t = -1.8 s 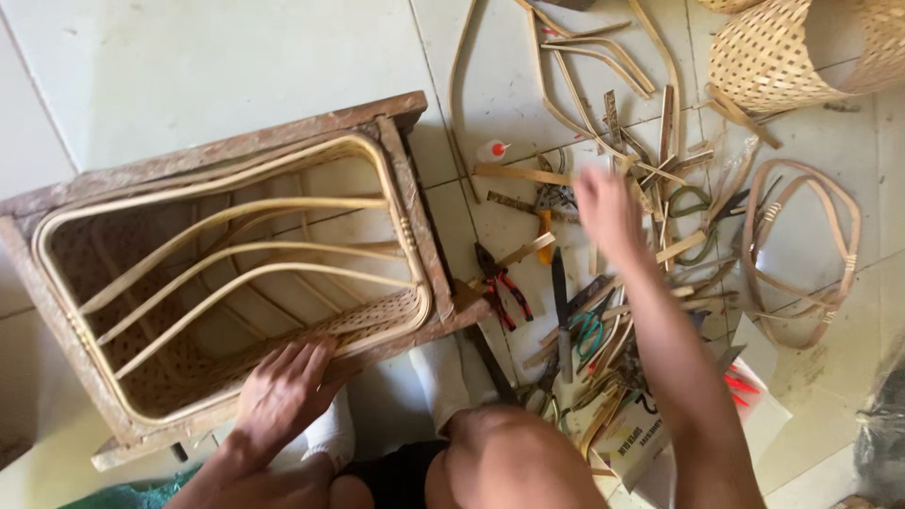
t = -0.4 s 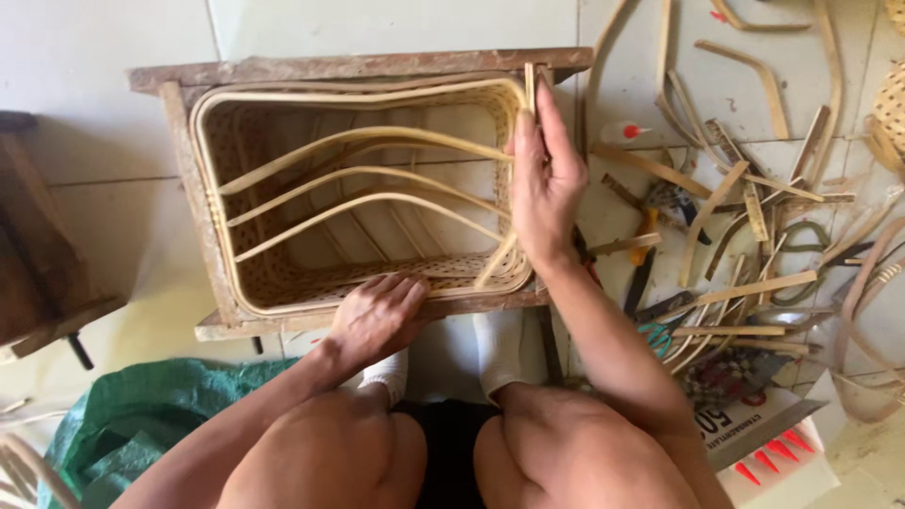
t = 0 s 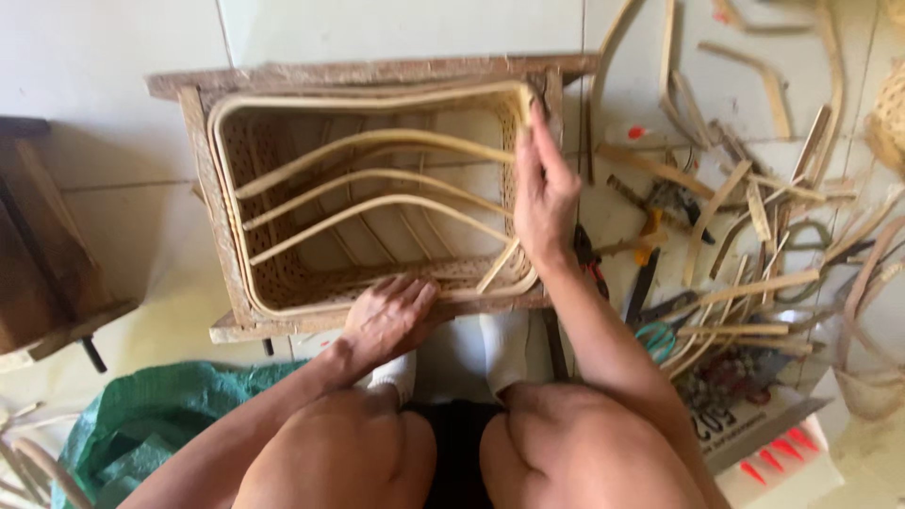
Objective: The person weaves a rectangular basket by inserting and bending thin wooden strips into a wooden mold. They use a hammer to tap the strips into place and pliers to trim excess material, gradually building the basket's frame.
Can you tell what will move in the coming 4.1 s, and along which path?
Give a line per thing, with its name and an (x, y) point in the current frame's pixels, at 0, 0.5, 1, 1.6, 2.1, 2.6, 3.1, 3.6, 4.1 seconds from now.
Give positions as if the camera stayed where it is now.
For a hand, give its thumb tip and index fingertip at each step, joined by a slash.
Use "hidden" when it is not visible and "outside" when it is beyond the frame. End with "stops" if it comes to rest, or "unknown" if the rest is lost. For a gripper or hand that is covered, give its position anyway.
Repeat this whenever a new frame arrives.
thin pale bent bamboo strip: (529, 198) (516, 199) (511, 202) (535, 183) stops
tan bent bamboo strip: (765, 72) (765, 72) (765, 72) (773, 76) (662, 130) (498, 179) (495, 193) (486, 201) (503, 176)
left hand: (430, 321)/(426, 298) (452, 129)/(412, 50) (452, 108)/(393, 69) (453, 112)/(392, 81) (461, 100)/(403, 63) (465, 106)/(411, 58) (458, 101)/(413, 58) (439, 92)/(474, 69) (404, 101)/(353, 64)
right hand: (518, 139)/(528, 104) (492, 139)/(497, 109) (487, 145)/(489, 120) (719, 78)/(731, 53) (676, 40)/(674, 8) (469, 118)/(483, 75) (461, 129)/(460, 97) (456, 123)/(456, 96) (667, 16)/outside

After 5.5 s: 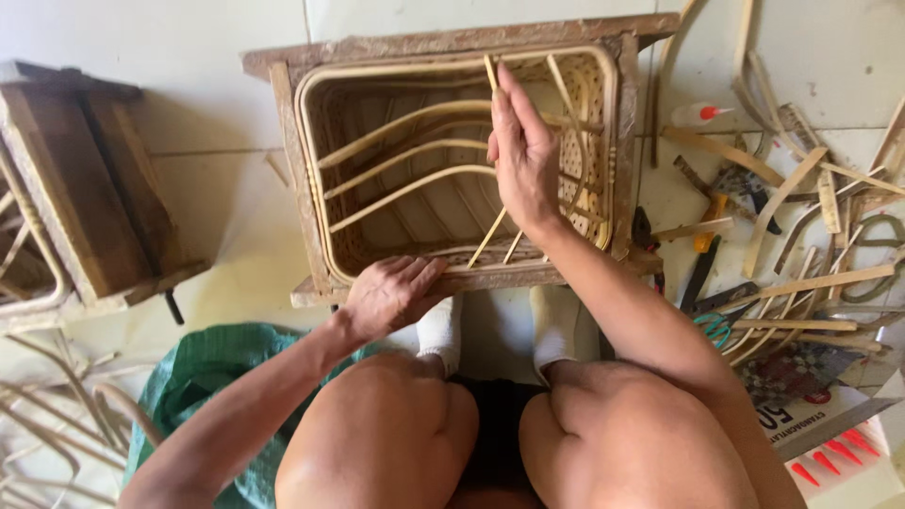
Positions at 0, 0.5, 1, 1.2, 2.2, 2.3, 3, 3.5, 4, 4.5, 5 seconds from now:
wide bent bamboo strip: (512, 170) (506, 167) (493, 169) (493, 172) (489, 161) stops
knife with wooden handle: (693, 294) (693, 294) (693, 294) (693, 294) (693, 294) (693, 294) (752, 286) (579, 67) (553, 13) outside outside
left hand: (443, 295)/(441, 265) (430, 211)/(442, 190) (451, 77)/(424, 53) (450, 75)/(424, 48) (373, 133)/(387, 77) (376, 113)/(389, 73) (396, 87)/(385, 62) (410, 84)/(390, 52) (412, 85)/(388, 52) (425, 91)/(386, 21) (417, 97)/(356, 72)
right hand: (499, 109)/(496, 73) (482, 106)/(478, 75) (471, 100)/(469, 76) (472, 96)/(469, 76) (806, 226)/(819, 201) (783, 259)/(794, 239) (728, 284)/(729, 291) (543, 76)/(540, 64) (481, 25)/(473, 30) (465, 9)/(480, 16) (485, 28)/(505, 37)

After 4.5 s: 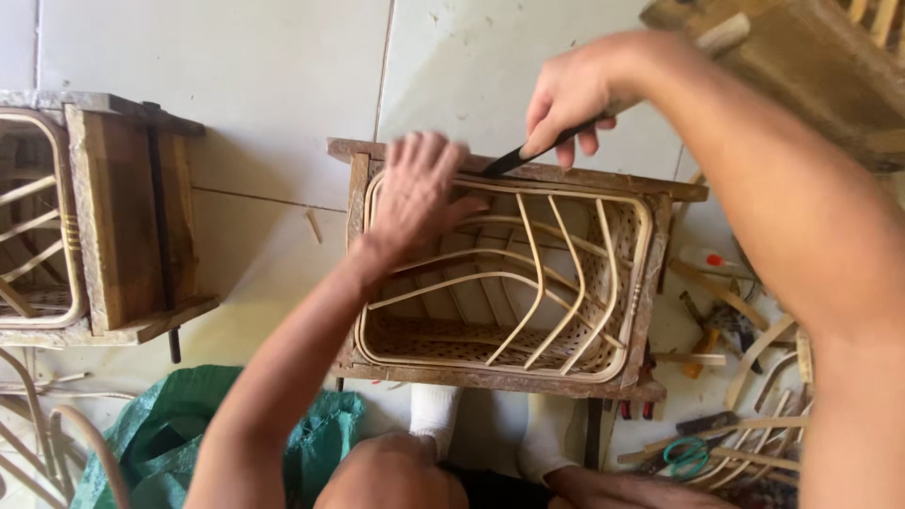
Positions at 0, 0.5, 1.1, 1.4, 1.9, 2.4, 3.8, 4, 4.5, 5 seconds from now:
light bent bamboo strip: hidden hidden hidden hidden hidden (789, 291) (499, 273) (500, 273) (498, 278) (507, 275)
knife with wooden handle: (601, 110) (602, 134) (752, 458) (677, 440) (668, 421) stops
left hand: (481, 200)/(462, 141) (471, 202)/(417, 165) (486, 193)/(478, 129) (500, 192)/(460, 151) (495, 199)/(452, 165) (426, 320)/(426, 265) (439, 383)/(441, 352) (436, 381)/(438, 349) (443, 173)/(485, 159) (449, 160)/(488, 161)
right hand: (535, 148)/(545, 152) (552, 170)/(567, 179) (725, 397)/(743, 385) (673, 407)/(678, 406) (730, 254)/(738, 256) (786, 294)/(792, 293) (490, 223)/(500, 194) (492, 225)/(498, 196) (486, 219)/(485, 195) (486, 227)/(494, 188)

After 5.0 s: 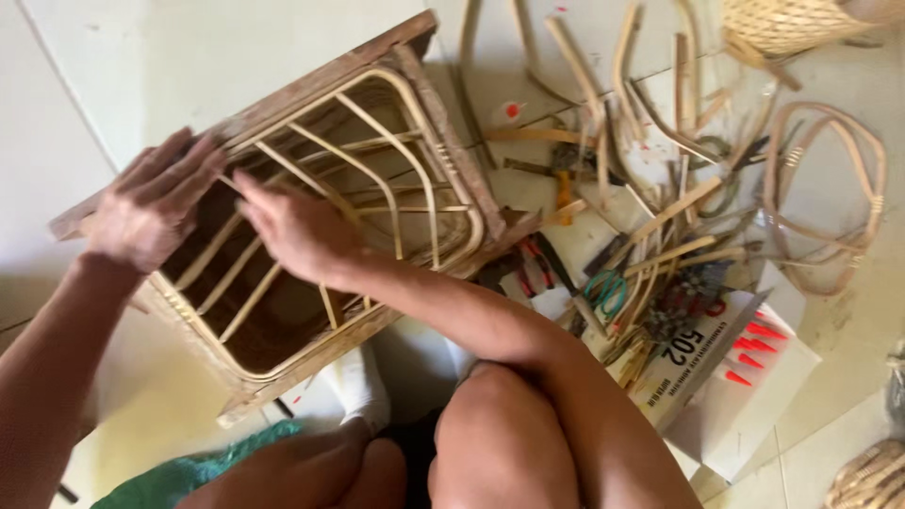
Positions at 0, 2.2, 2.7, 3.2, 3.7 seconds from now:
light bent bamboo strip: (297, 243) (280, 235) stops
curved yellowish bamboo strip: (621, 68) hidden (238, 260) (223, 262) (219, 265)
left hand: (191, 169)/(223, 148) (311, 372)/(274, 342) (302, 375)/(279, 356) (293, 376)/(268, 344) (167, 193)/(137, 158)

